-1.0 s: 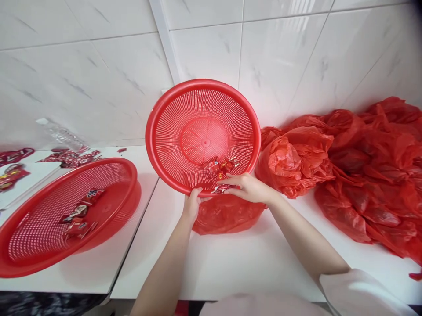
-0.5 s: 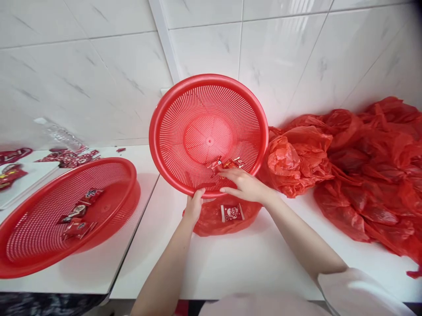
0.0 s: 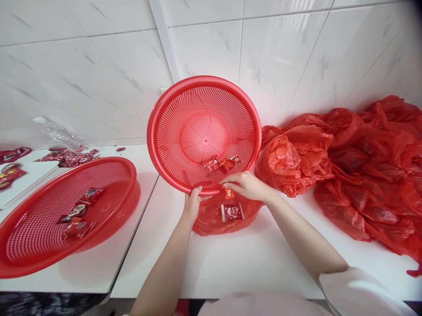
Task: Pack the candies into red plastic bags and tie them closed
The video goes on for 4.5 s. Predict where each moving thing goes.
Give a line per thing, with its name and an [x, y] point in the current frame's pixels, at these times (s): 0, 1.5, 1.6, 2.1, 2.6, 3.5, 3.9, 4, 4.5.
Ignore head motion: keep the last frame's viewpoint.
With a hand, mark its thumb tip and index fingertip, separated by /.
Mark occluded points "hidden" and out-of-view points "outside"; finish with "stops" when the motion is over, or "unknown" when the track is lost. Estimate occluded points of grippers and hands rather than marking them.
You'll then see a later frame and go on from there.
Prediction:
red plastic colander basket: [204, 136] [211, 136] [220, 137] [226, 142] [206, 136] [208, 138] [223, 137] [211, 136] [190, 141]
red and gold candy packet: [210, 164] [210, 164] [210, 164] [221, 188] [231, 170] [227, 215] stops
small red and gold candy: [224, 163] [224, 163] [224, 163] [224, 163] [224, 163] [224, 163] [235, 180] [231, 188] [232, 202]
left hand: [202, 185]/[202, 178] [204, 187]/[202, 179] [207, 189]/[205, 181] [210, 189]/[209, 180] [201, 186]/[202, 178] [202, 186]/[202, 177] [206, 188]/[204, 179] [201, 186]/[200, 178] [187, 181]/[190, 179]
right hand: [226, 185]/[219, 184] [225, 189]/[219, 189] [224, 184]/[218, 177] [221, 205]/[213, 179] [230, 170]/[226, 167] [225, 173]/[227, 186] [223, 187]/[224, 174] [224, 191]/[218, 186] [229, 171]/[229, 171]

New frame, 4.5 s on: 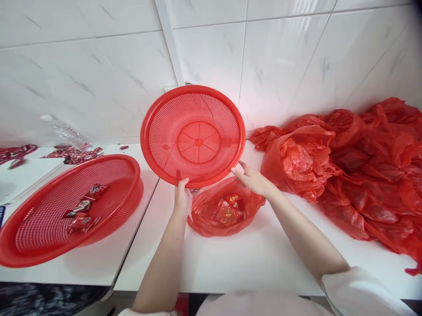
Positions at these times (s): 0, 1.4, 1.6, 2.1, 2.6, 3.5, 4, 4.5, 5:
red plastic colander basket: [194, 138] hidden hidden [36, 250] [63, 215] stops
red plastic bag: [225, 209] [225, 209] [225, 209] [225, 209] [231, 201] [237, 193] [233, 221] [247, 219] [226, 198]
left hand: [189, 178]/[192, 176] [181, 177]/[188, 172] [183, 181]/[190, 175] [189, 183]/[194, 174] [199, 184]/[201, 179] [167, 164]/[170, 152] [235, 185]/[234, 198] [217, 157]/[239, 184] [202, 152]/[231, 162]
right hand: [231, 169]/[231, 170] [166, 236]/[160, 244] [124, 254]/[111, 269] [115, 228]/[105, 235] [128, 231]/[118, 230] [298, 134]/[299, 129] [240, 187]/[219, 182] [243, 174]/[229, 162] [248, 163]/[242, 158]

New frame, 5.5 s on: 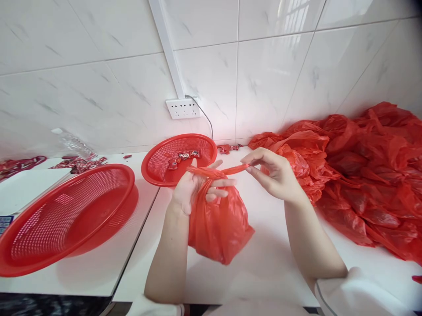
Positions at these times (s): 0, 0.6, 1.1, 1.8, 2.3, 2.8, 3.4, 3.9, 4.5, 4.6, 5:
red plastic bag: [220, 219] [222, 205] [227, 203] [238, 189] [232, 196] [251, 181] [283, 159] [315, 184] [350, 211] [350, 211] hidden
left hand: [197, 158]/[225, 164] [231, 184]/[228, 174] [224, 176]/[221, 158] [192, 176]/[199, 155] [207, 195]/[211, 183] [208, 189]/[211, 181] [210, 186]/[212, 180] [208, 186]/[209, 180] [210, 186]/[211, 181] [211, 186]/[211, 181] [214, 187]/[213, 181]
right hand: [250, 171]/[245, 169] [229, 192]/[220, 172] [224, 181]/[221, 180] [257, 151]/[264, 160] [239, 168]/[240, 170] unknown

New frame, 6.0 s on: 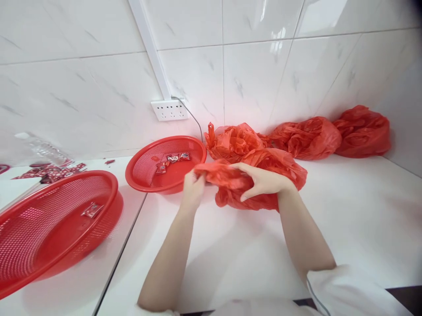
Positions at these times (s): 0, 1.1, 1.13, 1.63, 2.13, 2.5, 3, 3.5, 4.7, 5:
red plastic colander basket: [166, 164] [166, 164] [166, 164] [166, 164] [166, 164] [166, 164] [166, 164] [166, 164] [174, 147] [180, 150]
red plastic bag: [223, 176] [225, 168] [226, 170] [227, 180] [225, 204] [217, 205] [216, 209] [215, 211] [211, 206] [211, 206]
bundle of red plastic bags: [267, 178] [314, 168] stops
left hand: [210, 170]/[213, 167] [187, 170]/[185, 172] [189, 171]/[188, 172] [227, 189]/[220, 194] [222, 205]/[224, 202] [204, 212]/[201, 214] [206, 216]/[213, 204] [188, 192]/[193, 193] [187, 198]/[188, 191] [189, 198]/[192, 191]
right hand: [242, 197]/[226, 170] [249, 156]/[253, 169] [247, 158]/[252, 171] [249, 172]/[253, 183] [228, 199]/[225, 205] [246, 193]/[245, 199] [231, 206]/[223, 198] [233, 205]/[224, 198] [208, 200]/[200, 180] [210, 203]/[199, 184]

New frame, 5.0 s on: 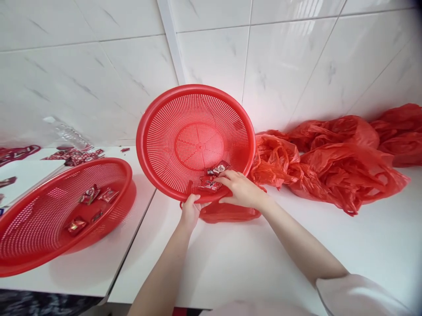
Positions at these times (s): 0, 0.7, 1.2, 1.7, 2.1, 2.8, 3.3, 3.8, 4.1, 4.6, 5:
red plastic colander basket: [196, 144] [192, 145] [190, 146] [195, 146] [196, 147] [194, 147] [189, 143] [199, 139] [207, 138] [200, 139] [192, 139]
red and white candy packet: [223, 172] [231, 171] [229, 175] [224, 181] [231, 186] [235, 185] [230, 205] stops
red and white candy packet: [210, 184] [210, 184] [210, 184] [210, 184] [210, 184] [210, 184] [210, 184] [208, 185] [212, 191] [227, 174] [230, 175]
left hand: [201, 194]/[203, 187] [198, 193]/[200, 186] [197, 192]/[199, 186] [198, 193]/[202, 186] [199, 193]/[201, 186] [197, 192]/[201, 186] [198, 192]/[198, 185] [207, 197]/[206, 184] [211, 200]/[210, 190] [206, 197]/[205, 186] [203, 196]/[201, 184]
right hand: [221, 201]/[212, 180] [234, 166]/[227, 173] [229, 171]/[229, 177] [226, 176]/[221, 181] [226, 174]/[231, 189] [229, 169]/[231, 183] [228, 177]/[229, 183] [214, 212]/[208, 184] [214, 212]/[207, 185] [229, 169]/[226, 179] [227, 172]/[228, 180]

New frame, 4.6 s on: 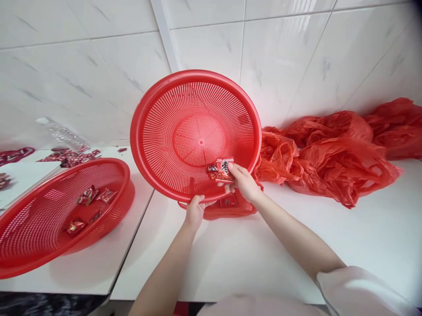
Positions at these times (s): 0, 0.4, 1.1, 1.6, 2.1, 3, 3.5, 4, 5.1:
red plastic colander basket: [196, 137] [189, 137] [190, 138] [188, 138] [184, 140] [201, 137] [189, 139] [223, 135] [220, 136]
red and white candy packet: [224, 170] [227, 171] [232, 176] [236, 164] [228, 186] [231, 206] [231, 206] hidden hidden
brown and white wrapped candy: [213, 166] [213, 166] [213, 166] [213, 166] [213, 166] [222, 187] [226, 188] [221, 212] [221, 212]
dark red wrapped candy: [212, 168] [212, 168] [212, 168] [212, 168] [212, 168] [212, 168] [212, 168] [225, 180] [233, 223]
left hand: [204, 194]/[203, 183] [201, 193]/[199, 182] [200, 193]/[198, 184] [199, 192]/[199, 189] [197, 191]/[198, 187] [202, 194]/[202, 185] [197, 192]/[198, 187] [212, 200]/[211, 191] [212, 200]/[211, 192]
right hand: [227, 165]/[223, 175] [224, 169]/[226, 177] [229, 164]/[239, 180] [234, 161]/[230, 167] [227, 196]/[227, 189] [219, 197]/[217, 183] [222, 194]/[227, 193] [222, 180]/[220, 174] [223, 177]/[218, 176]

